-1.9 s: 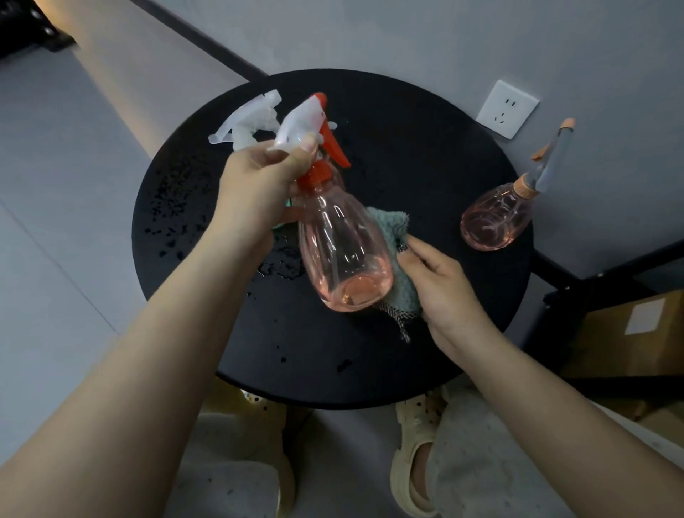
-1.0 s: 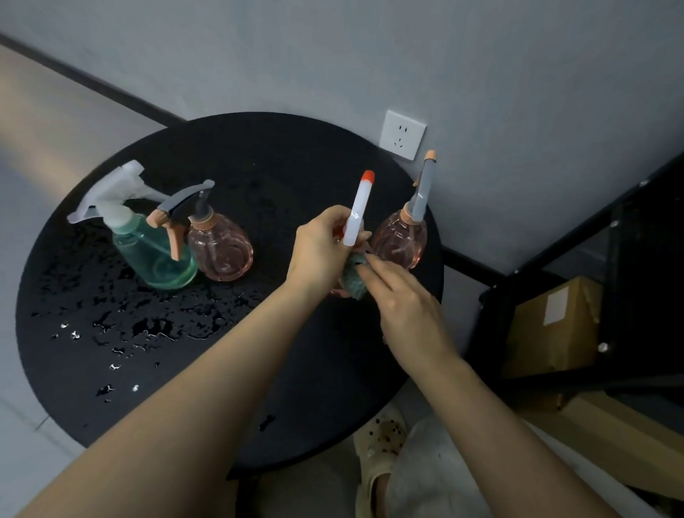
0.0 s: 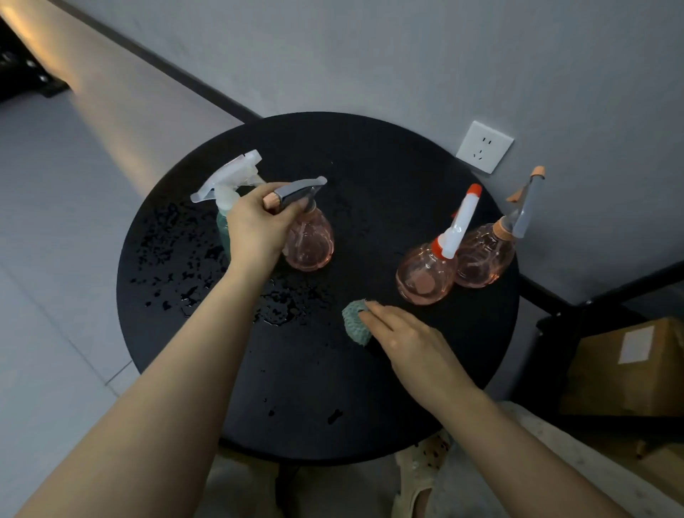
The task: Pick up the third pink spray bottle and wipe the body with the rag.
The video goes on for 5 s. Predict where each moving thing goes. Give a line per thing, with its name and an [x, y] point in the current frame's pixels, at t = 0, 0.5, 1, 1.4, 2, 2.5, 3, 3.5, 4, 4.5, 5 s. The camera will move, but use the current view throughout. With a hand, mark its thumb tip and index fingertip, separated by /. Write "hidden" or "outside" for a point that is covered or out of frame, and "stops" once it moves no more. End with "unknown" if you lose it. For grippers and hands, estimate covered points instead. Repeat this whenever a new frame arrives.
pink spray bottle with grey and peach trigger head: [306, 230] [319, 270] [294, 297] [317, 330] [287, 297] [298, 340] [311, 363] [288, 354] [295, 364] [303, 363] [294, 351]
green knitted rag: [358, 321] [356, 279] [286, 338] [288, 322] [268, 373] [258, 400] [277, 380] [257, 474] [264, 406] [273, 395] [254, 455]
left hand: [310, 197]/[299, 187] [297, 189]/[292, 196] [263, 215]/[264, 225] [295, 231]/[298, 244] [255, 210]/[256, 221] [255, 232]/[257, 247] [277, 265]/[279, 281] [258, 268]/[263, 278] [271, 270]/[271, 285] [281, 268]/[280, 283] [271, 265]/[271, 277]
right hand: [403, 364]/[371, 319] [389, 290]/[370, 252] [296, 392]/[278, 360] [320, 345]/[285, 317] [286, 388]/[256, 379] [287, 423]/[252, 384] [301, 403]/[274, 356] [276, 497]/[248, 483] [286, 428]/[257, 385] [288, 418]/[267, 372] [271, 476]/[249, 446]

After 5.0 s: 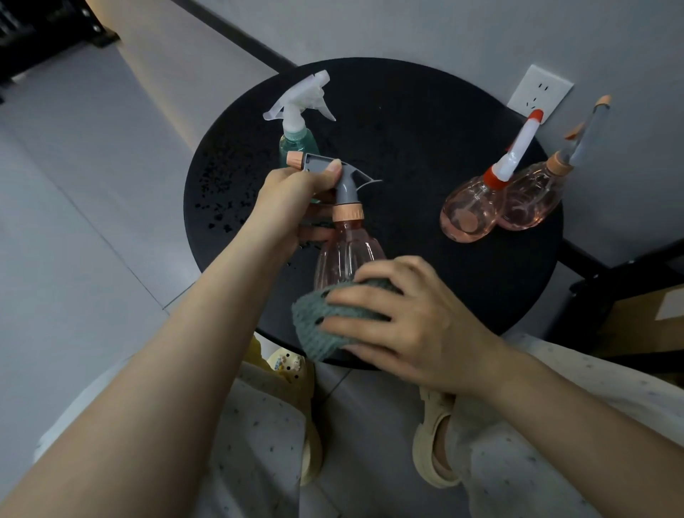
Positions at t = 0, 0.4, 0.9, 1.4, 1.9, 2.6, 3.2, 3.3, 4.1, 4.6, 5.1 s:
pink spray bottle with grey and peach trigger head: [349, 262] [356, 270] [359, 272] [359, 247] [427, 177] hidden hidden hidden hidden hidden hidden
green knitted rag: [329, 317] [344, 265] [343, 280] [333, 286] [394, 183] hidden hidden hidden hidden hidden hidden
left hand: [343, 168]/[343, 179] [352, 168]/[351, 181] [360, 172]/[358, 185] [360, 123]/[357, 138] outside unknown
right hand: [343, 333]/[325, 311] [357, 285]/[340, 251] [355, 296]/[339, 268] [348, 299]/[329, 275] [443, 222]/[397, 161] unknown

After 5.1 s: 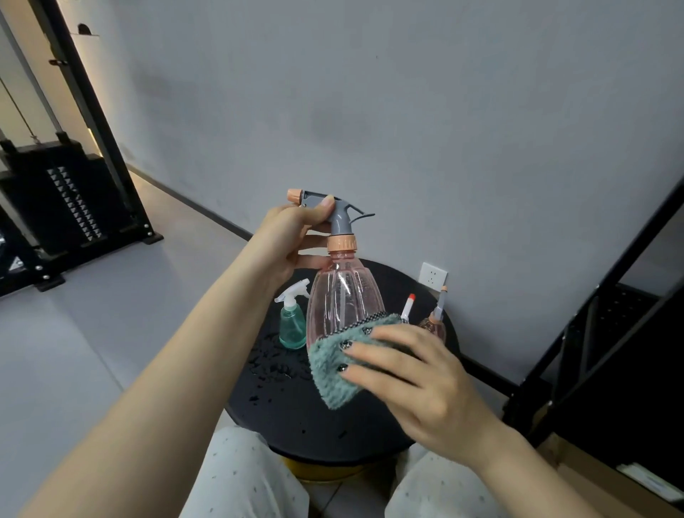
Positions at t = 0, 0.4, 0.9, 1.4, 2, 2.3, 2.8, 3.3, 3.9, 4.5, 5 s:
pink spray bottle with grey and peach trigger head: [344, 290] [351, 302] [351, 303] [343, 295] [330, 291] [342, 314] [335, 300] [348, 296] [317, 292] [317, 309] [324, 306]
green knitted rag: [342, 361] [351, 275] [348, 295] [355, 358] [387, 341] [370, 296] [378, 346] [402, 321] [342, 358] [332, 310] [343, 306]
left hand: [339, 202]/[340, 213] [346, 204]/[348, 219] [347, 204]/[350, 218] [332, 204]/[336, 215] [303, 204]/[307, 212] [324, 217]/[329, 230] [311, 208]/[318, 218] [320, 223]/[280, 216] [307, 236]/[307, 242] [327, 241]/[328, 251] [329, 237]/[334, 249]
right hand: [370, 367]/[346, 352] [382, 289]/[360, 261] [382, 306]/[357, 281] [383, 358]/[359, 341] [353, 399]/[388, 317] [377, 305]/[367, 272] [366, 375]/[380, 319] [343, 366]/[381, 301] [352, 367]/[338, 339] [363, 306]/[331, 282] [371, 302]/[343, 272]

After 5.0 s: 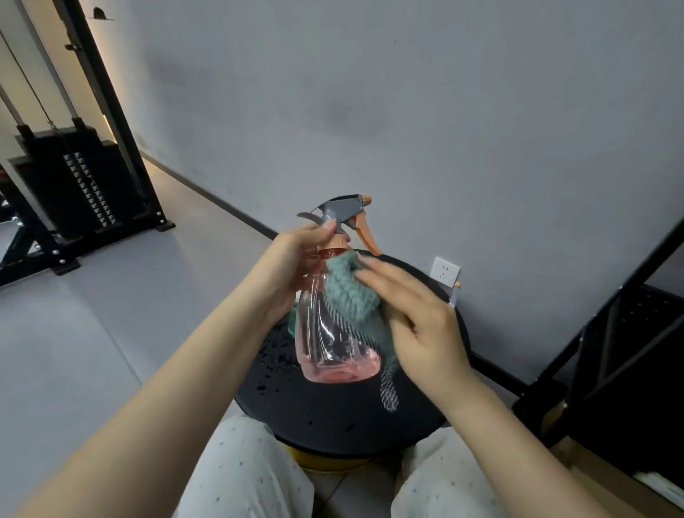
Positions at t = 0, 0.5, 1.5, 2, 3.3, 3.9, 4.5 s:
pink spray bottle with grey and peach trigger head: [336, 299] [329, 293] [337, 295] [330, 283] [348, 242] [355, 206] [369, 160]
green knitted rag: [356, 300] [358, 365] [361, 304] [345, 331] [349, 301] [349, 266] [365, 217]
left hand: [344, 227]/[347, 240] [330, 219]/[342, 231] [341, 221]/[352, 236] [336, 214]/[346, 228] [358, 167]/[343, 176] [372, 129]/[356, 143] [392, 69]/[380, 91]
right hand: [386, 297]/[357, 265] [391, 364]/[366, 344] [390, 307]/[366, 273] [369, 335]/[341, 321] [369, 315]/[337, 311] [365, 274]/[334, 272] [384, 217]/[349, 210]

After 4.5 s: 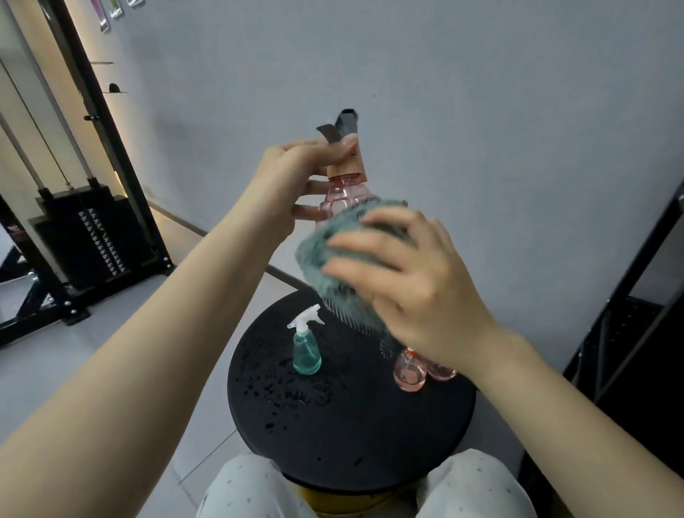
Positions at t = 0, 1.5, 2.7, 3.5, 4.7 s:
pink spray bottle with grey and peach trigger head: [347, 211] [371, 285] [354, 331] [361, 324] [396, 384]
green knitted rag: [344, 260] [346, 340] [399, 345] [367, 302] [421, 378]
left hand: [358, 142]/[350, 159] [387, 225]/[371, 238] [376, 253]/[381, 269] [361, 250]/[373, 274] [402, 359]/[400, 351]
right hand: [359, 259]/[331, 255] [356, 338]/[331, 336] [370, 365]/[379, 305] [391, 317]/[370, 283] [424, 375]/[420, 357]

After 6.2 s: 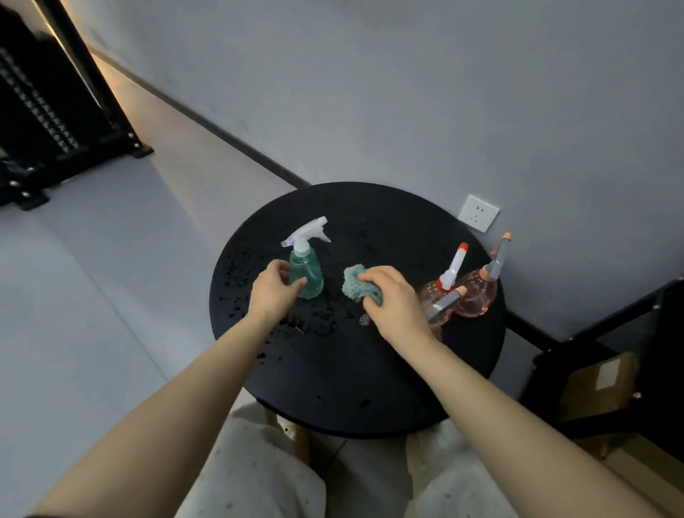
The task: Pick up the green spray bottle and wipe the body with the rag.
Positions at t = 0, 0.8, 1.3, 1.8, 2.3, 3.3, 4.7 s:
green spray bottle with white trigger head: [305, 265] [309, 263] [337, 244] [389, 241] [378, 245] [371, 253] [366, 262]
green knitted rag: [360, 285] [341, 279] [384, 249] [402, 201] [395, 251] [407, 320] [421, 392]
left hand: [306, 275]/[289, 263] [311, 243]/[309, 236] [335, 187]/[329, 190] [401, 119]/[391, 142] [400, 121]/[381, 151] [391, 112]/[380, 150] [387, 115]/[391, 150]
right hand: [369, 298]/[360, 277] [351, 288]/[342, 272] [401, 259]/[381, 229] [419, 246]/[394, 178] [420, 264]/[388, 224] [423, 326]/[396, 279] [451, 381]/[417, 328]

